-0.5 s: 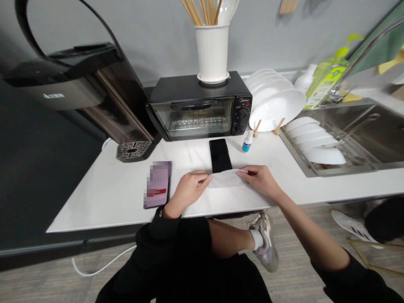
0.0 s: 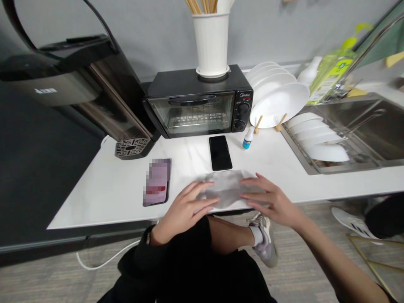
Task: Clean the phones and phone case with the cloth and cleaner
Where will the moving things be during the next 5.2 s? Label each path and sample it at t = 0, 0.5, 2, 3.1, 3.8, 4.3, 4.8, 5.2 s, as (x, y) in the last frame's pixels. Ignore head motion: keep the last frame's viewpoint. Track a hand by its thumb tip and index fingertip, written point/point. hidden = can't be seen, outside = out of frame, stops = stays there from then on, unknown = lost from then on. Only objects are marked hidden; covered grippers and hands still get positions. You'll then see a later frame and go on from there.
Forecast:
small spray bottle with blue label: (248, 138) (248, 138) (274, 223) (240, 183) (243, 179) (261, 176) (237, 181) (238, 179)
left hand: (210, 209)/(220, 200) (221, 203)/(227, 180) (193, 249)/(193, 262) stops
right hand: (250, 205)/(239, 195) (241, 189)/(236, 175) (275, 207)/(261, 212) (237, 189)/(228, 181) (238, 186)/(236, 180) (272, 162)/(254, 188) (227, 181)/(238, 186) (230, 179)/(239, 184)

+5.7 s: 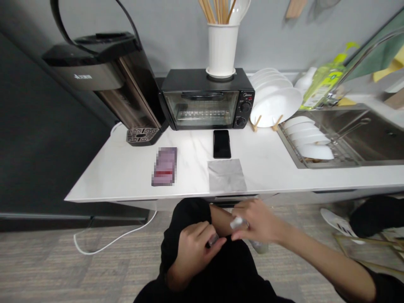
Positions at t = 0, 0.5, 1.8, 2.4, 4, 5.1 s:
small spray bottle with blue label: (238, 224) (243, 246) (262, 136) stops
black smartphone: (222, 143) (222, 143) (220, 139) (239, 210) (237, 205) hidden
translucent phone case with black rim: hidden hidden hidden hidden (239, 207) (241, 169)
left hand: (222, 236)/(211, 243) (247, 251)/(233, 245) (219, 151)/(210, 140) (215, 220)/(229, 195) (222, 218)/(224, 188) unknown
right hand: (230, 242)/(238, 225) (230, 256)/(238, 254) (277, 165)/(278, 160) (252, 186)/(238, 194) (256, 189)/(245, 189) (256, 155)/(251, 149)

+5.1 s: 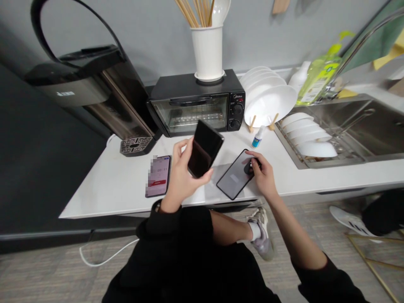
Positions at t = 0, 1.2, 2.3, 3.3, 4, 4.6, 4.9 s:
gray cleaning cloth: (218, 182) (218, 182) (217, 173) (229, 161) (217, 178) (226, 172) (217, 169)
translucent phone case with black rim: (237, 174) (224, 175) (227, 171) stops
right hand: (251, 159)/(246, 153) (241, 165)/(239, 153) (210, 194)/(207, 185) (217, 186)/(223, 169) (212, 201)/(213, 185) (224, 192)/(225, 178) (209, 193)/(216, 176)

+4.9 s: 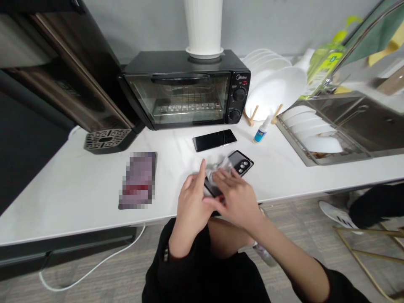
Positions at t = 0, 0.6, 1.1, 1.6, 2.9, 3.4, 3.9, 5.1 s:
gray cleaning cloth: (218, 169) (215, 178) (222, 165) (226, 162) (218, 183) (214, 181) (213, 179) (229, 161)
right hand: (207, 199)/(215, 178) (203, 209)/(210, 181) (210, 197)/(217, 173) (214, 191)/(221, 169) (217, 209)/(218, 185) (208, 218)/(210, 187) (209, 223)/(210, 186) (217, 181)/(225, 160)

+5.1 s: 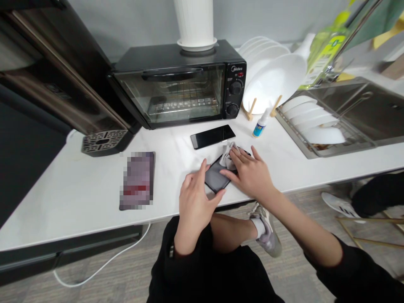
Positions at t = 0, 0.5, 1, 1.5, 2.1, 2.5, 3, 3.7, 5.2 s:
gray cleaning cloth: (228, 157) (211, 160) (209, 168) (210, 182) (210, 168) (208, 176) (223, 158) (214, 173) (207, 177)
right hand: (217, 178)/(224, 156) (207, 191)/(212, 162) (212, 202)/(212, 169) (220, 208)/(215, 177) (211, 204)/(213, 172) (212, 204)/(211, 176) (220, 188)/(221, 162) (212, 208)/(212, 173) (215, 213)/(209, 176)

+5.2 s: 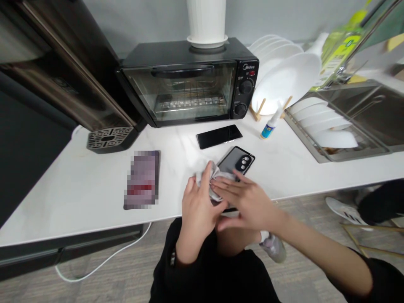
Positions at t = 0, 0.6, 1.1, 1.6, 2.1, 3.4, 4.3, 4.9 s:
gray cleaning cloth: (215, 179) (235, 160) (226, 164) (219, 179) (234, 156) (232, 168) (232, 158) (216, 179)
translucent phone case with black rim: (232, 169) (228, 176) (230, 176) (234, 171) (228, 176) (230, 176) (227, 176) (231, 171)
right hand: (222, 217)/(216, 178) (239, 189)/(238, 163) (227, 204)/(227, 169) (219, 220)/(217, 179) (226, 189)/(227, 165) (226, 198)/(230, 172) (225, 191)/(228, 168) (215, 211)/(217, 179)

